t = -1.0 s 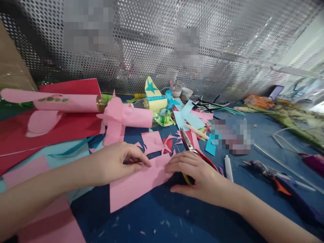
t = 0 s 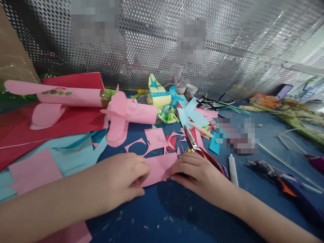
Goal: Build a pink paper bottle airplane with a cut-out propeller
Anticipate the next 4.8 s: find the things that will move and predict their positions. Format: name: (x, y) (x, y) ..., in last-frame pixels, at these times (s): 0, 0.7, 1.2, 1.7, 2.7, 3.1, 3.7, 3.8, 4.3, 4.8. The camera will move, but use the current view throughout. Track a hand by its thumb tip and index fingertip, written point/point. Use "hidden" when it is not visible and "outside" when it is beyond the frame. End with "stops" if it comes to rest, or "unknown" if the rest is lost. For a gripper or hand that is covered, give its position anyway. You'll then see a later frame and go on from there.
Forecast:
pink paper rectangle: (150, 171) (151, 170) (150, 170) (152, 169) (158, 167) stops
left hand: (141, 189)/(135, 191) (126, 184)/(120, 187) (124, 179)/(120, 182) (132, 177)/(151, 179) (161, 177)/(148, 179) (161, 176)/(163, 181) (162, 175)/(165, 181) (162, 175)/(164, 181) (162, 177)/(163, 183) (154, 174)/(155, 175)
right hand: (171, 176)/(166, 178) (179, 170)/(177, 173) (180, 169)/(179, 172) (179, 168)/(179, 171) (178, 167)/(180, 172) (183, 165)/(179, 165) (179, 177)/(172, 182) (183, 175)/(176, 181) (184, 175)/(171, 176) (177, 180)/(169, 186)

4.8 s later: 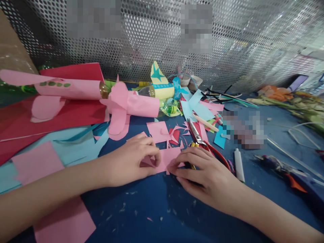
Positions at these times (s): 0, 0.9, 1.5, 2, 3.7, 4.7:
pink paper rectangle: (162, 160) (151, 164) stops
left hand: (156, 167)/(157, 169) (143, 181)/(138, 172) (138, 176)/(127, 173) (125, 176)/(124, 165) (129, 174)/(122, 181) (136, 174)/(138, 178)
right hand: (180, 174)/(172, 180) (181, 174)/(169, 177) (181, 176)/(169, 176) (181, 176)/(168, 175) (186, 168)/(186, 177) (186, 168)/(186, 180)

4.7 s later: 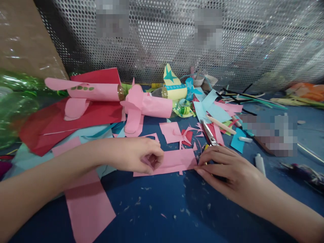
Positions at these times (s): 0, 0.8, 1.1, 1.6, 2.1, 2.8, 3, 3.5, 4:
pink paper rectangle: (166, 162) (162, 161) (166, 147) (165, 131) (162, 118) (157, 110) (156, 110) (159, 117) (193, 176)
scissors with red and yellow handles: (213, 143) (213, 146) (215, 143) (211, 130) (233, 153) (212, 155) (210, 156) (222, 152) (241, 147)
left hand: (151, 170)/(152, 173) (154, 166)/(169, 141) (171, 144)/(162, 147) (170, 127)/(163, 118) (169, 114)/(169, 117) (163, 107)/(164, 111) (164, 107)/(163, 113) (170, 118)/(166, 125) (199, 185)/(189, 192)
right hand: (201, 168)/(200, 180) (213, 158)/(218, 156) (217, 151)/(224, 148) (214, 153)/(208, 145) (279, 218)/(207, 156) (203, 190)/(207, 150) (201, 188)/(207, 152) unknown

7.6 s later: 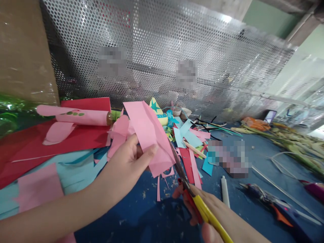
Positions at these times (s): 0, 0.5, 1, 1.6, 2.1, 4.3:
pink paper rectangle: (150, 137) (150, 137) (149, 136) (149, 136) (151, 140) (157, 150)
left hand: (158, 143)/(150, 151) (158, 144)/(151, 150) (160, 145)/(150, 150) (157, 144)/(149, 151) (160, 141)/(160, 145) (161, 146)/(149, 165)

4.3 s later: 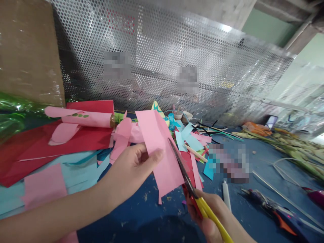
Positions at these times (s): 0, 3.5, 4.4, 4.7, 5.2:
pink paper rectangle: (161, 153) (180, 189) (180, 194) (179, 194) (176, 193)
scissors with red and yellow handles: hidden (199, 192) hidden hidden (190, 187)
left hand: (165, 148)/(153, 167) (178, 159)/(170, 177) (178, 166)/(174, 184) (178, 166)/(172, 184) (177, 164)/(173, 179)

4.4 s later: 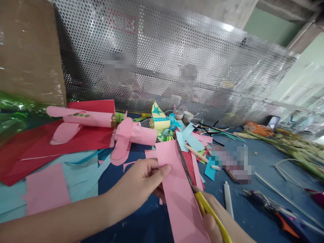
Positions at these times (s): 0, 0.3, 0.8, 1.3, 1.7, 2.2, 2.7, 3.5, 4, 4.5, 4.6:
pink paper rectangle: (181, 194) (181, 195) (178, 193) (177, 194) (175, 198) (165, 185) (165, 188) (165, 179) (166, 176) (171, 171) (169, 171)
scissors with red and yellow handles: hidden hidden (192, 188) (189, 187) (193, 174) (187, 172) (188, 168) stops
left hand: (179, 166)/(175, 184) (180, 166)/(174, 184) (178, 165)/(174, 179) (177, 168)/(171, 185) (175, 173)/(172, 185) (162, 166)/(163, 170) (167, 168)/(166, 170) (160, 156)/(157, 162) (153, 157)/(151, 155) (157, 154)/(155, 154) (155, 152)/(154, 152)

